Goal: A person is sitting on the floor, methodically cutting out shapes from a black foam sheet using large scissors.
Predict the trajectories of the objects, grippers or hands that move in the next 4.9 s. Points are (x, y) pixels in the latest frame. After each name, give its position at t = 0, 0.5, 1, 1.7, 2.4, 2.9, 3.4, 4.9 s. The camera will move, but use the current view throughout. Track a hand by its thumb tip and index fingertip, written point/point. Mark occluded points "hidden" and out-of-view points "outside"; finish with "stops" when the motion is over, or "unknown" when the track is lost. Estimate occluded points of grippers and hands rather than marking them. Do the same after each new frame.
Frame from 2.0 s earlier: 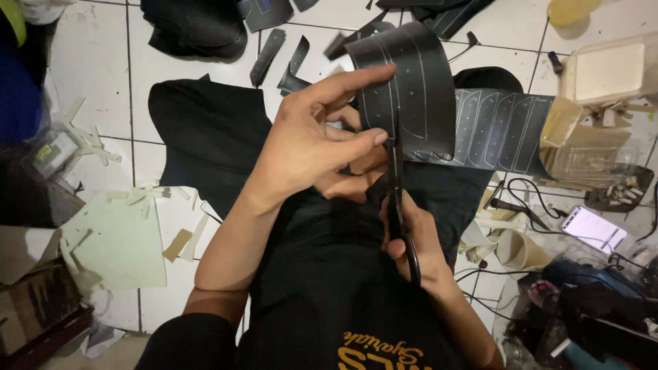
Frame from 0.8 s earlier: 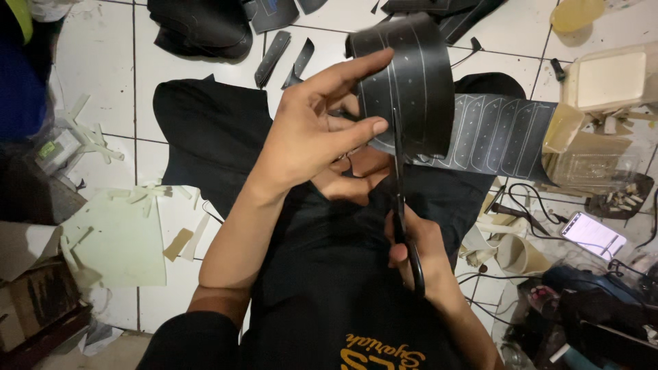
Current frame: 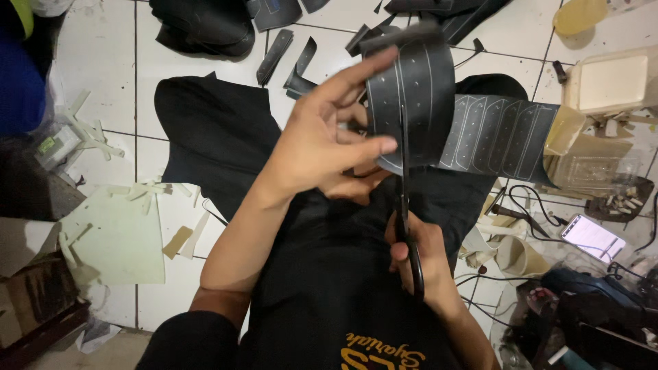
large black scissors: (405, 200) (408, 204) (407, 210) (402, 210) (405, 211) (408, 207) (442, 176) (395, 164)
black foam sheet with traced outlines: (415, 90) (416, 86) (414, 76) (413, 65) (418, 62) (444, 95) hidden (418, 73)
narrow black foam cutout: hidden hidden hidden hidden hidden hidden (329, 177) (330, 100)
left hand: (393, 143)/(387, 55) (396, 145)/(399, 78) (393, 136)/(394, 61) (391, 123)/(386, 46) (392, 126)/(390, 55) (384, 156)/(426, 90) (372, 168)/(426, 70) (382, 117)/(369, 78)
right hand: (400, 251)/(395, 248) (405, 252)/(395, 246) (403, 257)/(391, 250) (398, 256)/(390, 247) (396, 258)/(388, 249) (418, 263)/(391, 266) (432, 212)/(402, 211) (391, 211)/(376, 203)

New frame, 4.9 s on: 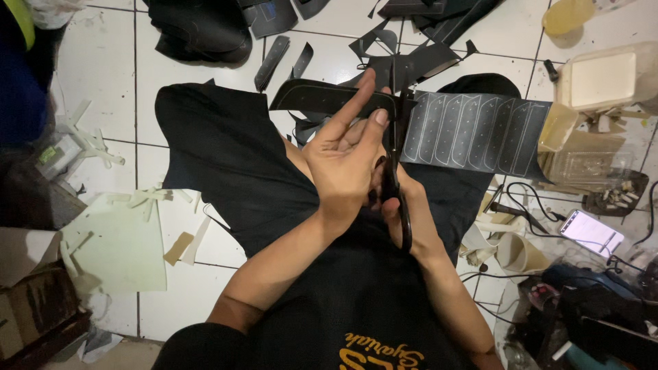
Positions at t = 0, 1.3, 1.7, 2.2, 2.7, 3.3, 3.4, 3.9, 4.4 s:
large black scissors: (396, 159) (398, 174) (398, 179) (400, 180) (401, 178) (404, 177) (406, 179) (411, 179) (410, 175)
narrow black foam cutout: (331, 99) (358, 57) (369, 63) (383, 73) (392, 92) (392, 106) (399, 113) (411, 131) (397, 155)
left hand: (382, 114)/(368, 76) (379, 103)/(370, 60) (381, 106)/(379, 58) (391, 121)/(391, 72) (397, 115)/(394, 59) (398, 113)/(387, 50) (403, 113)/(395, 53) (410, 125)/(382, 49) (403, 109)/(404, 127)
right hand: (394, 205)/(378, 199) (400, 222)/(392, 222) (402, 227)/(395, 228) (401, 226)/(388, 225) (403, 227)/(388, 226) (395, 222)/(394, 221) (402, 226)/(391, 223) (406, 222)/(397, 224) (407, 218)/(386, 217)

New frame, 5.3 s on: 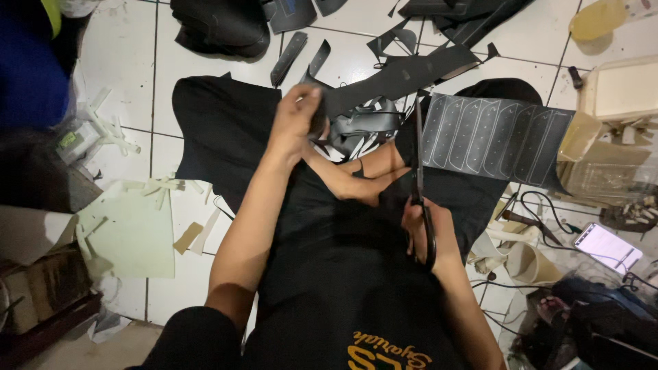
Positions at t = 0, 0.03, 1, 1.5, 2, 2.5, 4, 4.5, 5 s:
large black scissors: (419, 183) (418, 182) (403, 182) (453, 183) (428, 182) (432, 181) (405, 215) (401, 211) (417, 201)
black foam sheet with traced outlines: (396, 80) (396, 80) (396, 80) (396, 80) (392, 79) (390, 84) (355, 140) (382, 157) (361, 161)
narrow black foam cutout: (317, 111) (314, 113) (286, 57) stops
left hand: (320, 95)/(324, 95) (311, 96)/(315, 97) (274, 76)/(277, 78) (374, 132)/(381, 107) (350, 76)/(354, 75) (357, 113)/(364, 116) (372, 132)/(397, 106) (385, 177)/(417, 122) (383, 144)/(404, 91)
right hand: (414, 197)/(405, 226) (412, 196)/(405, 226) (399, 194)/(395, 219) (429, 201)/(446, 200) (416, 206)/(425, 203) (418, 203)/(425, 202) (415, 263)/(389, 231) (412, 264)/(390, 236) (416, 243)/(410, 245)

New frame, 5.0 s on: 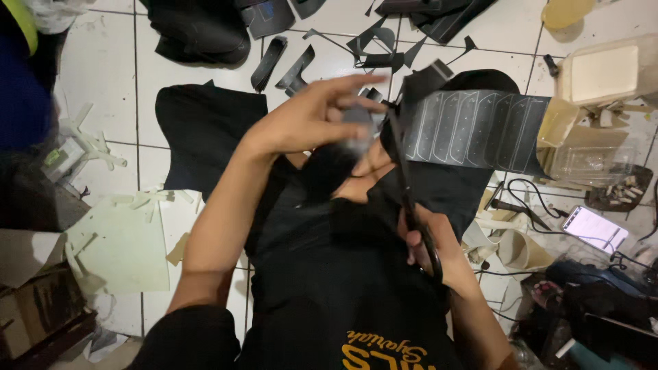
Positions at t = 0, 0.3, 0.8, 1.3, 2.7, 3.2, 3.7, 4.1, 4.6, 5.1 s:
large black scissors: (405, 193) (443, 140) (395, 183) (388, 180) (395, 186) (391, 186) (396, 191) (393, 189) (398, 188) (401, 174)
black foam sheet with traced outlines: (341, 154) (369, 144) (336, 49) (373, 61) (381, 85) (373, 89) (380, 116) (376, 122) (379, 147) (357, 146)
left hand: (366, 138)/(384, 84) (374, 103)/(367, 56) (338, 88)/(335, 44) (367, 122)/(376, 73) (378, 128)/(381, 74) (373, 118)/(364, 49) (380, 127)/(375, 72) (380, 122)/(368, 54) (382, 136)/(377, 78) (370, 139)/(367, 73)
right hand: (406, 234)/(402, 237) (377, 187)/(401, 172) (401, 202)/(373, 199) (392, 229)/(368, 201) (399, 231)/(382, 222) (392, 236)/(385, 229) (396, 233)/(384, 225) (390, 234)/(386, 228) (385, 214)/(380, 217) (394, 211)/(379, 207)

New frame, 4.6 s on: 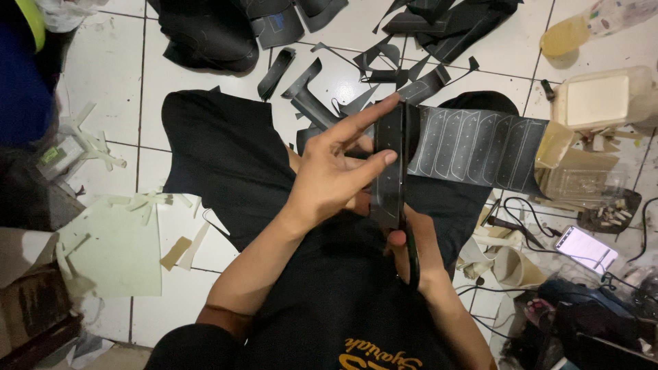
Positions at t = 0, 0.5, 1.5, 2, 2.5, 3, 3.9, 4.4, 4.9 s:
large black scissors: (403, 203) (406, 190) (390, 178) (392, 178) (394, 182) (393, 182) (395, 193) stops
black foam sheet with traced outlines: (390, 164) (368, 162) (326, 116) (330, 120) (329, 113) (342, 97) (379, 88) (390, 105) (382, 110)
left hand: (393, 154)/(391, 99) (382, 156)/(381, 93) (376, 130)/(367, 99) (381, 133)/(373, 100) (378, 134)/(369, 96) (384, 134)/(366, 102) (382, 140)/(385, 90) (391, 146)/(395, 95) (385, 131)/(383, 78)
right hand: (390, 228)/(383, 231) (397, 225)/(382, 221) (380, 221)/(359, 191) (388, 225)/(368, 206) (394, 229)/(380, 227) (391, 227)/(370, 223) (397, 243)/(385, 241) (397, 246)/(381, 234) (394, 250)/(384, 242)

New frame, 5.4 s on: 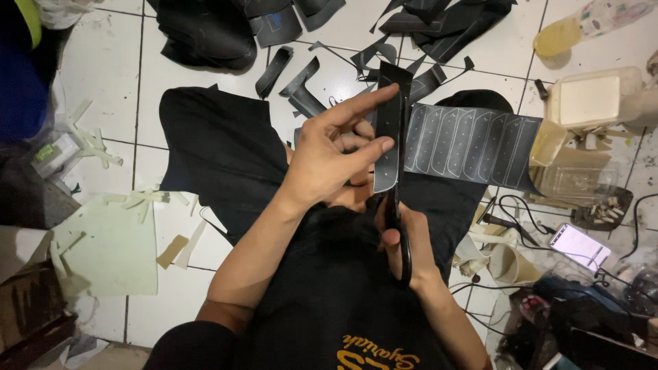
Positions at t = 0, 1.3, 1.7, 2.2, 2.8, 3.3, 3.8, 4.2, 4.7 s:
large black scissors: (397, 193) (394, 187) (393, 184) (384, 186) (398, 194) (398, 193) (403, 194) (406, 195) (411, 199)
black foam sheet with traced outlines: (390, 128) (378, 158) (363, 168) (339, 165) (290, 73) (267, 67) (267, 59) (269, 56) (279, 62)
left hand: (391, 142)/(391, 90) (389, 125)/(391, 136) (384, 127)/(384, 137) (370, 129)/(367, 142) (274, 94)/(276, 92) (265, 80)/(238, 83) (264, 63)/(259, 65) (264, 56)/(264, 56) (278, 75)/(273, 61)
right hand: (395, 240)/(385, 233) (393, 230)/(375, 231) (399, 229)/(377, 230) (386, 217)/(382, 233) (398, 204)/(390, 234) (392, 211)/(390, 232) (394, 216)/(398, 233) (396, 218)/(401, 233) (402, 220)/(406, 236)

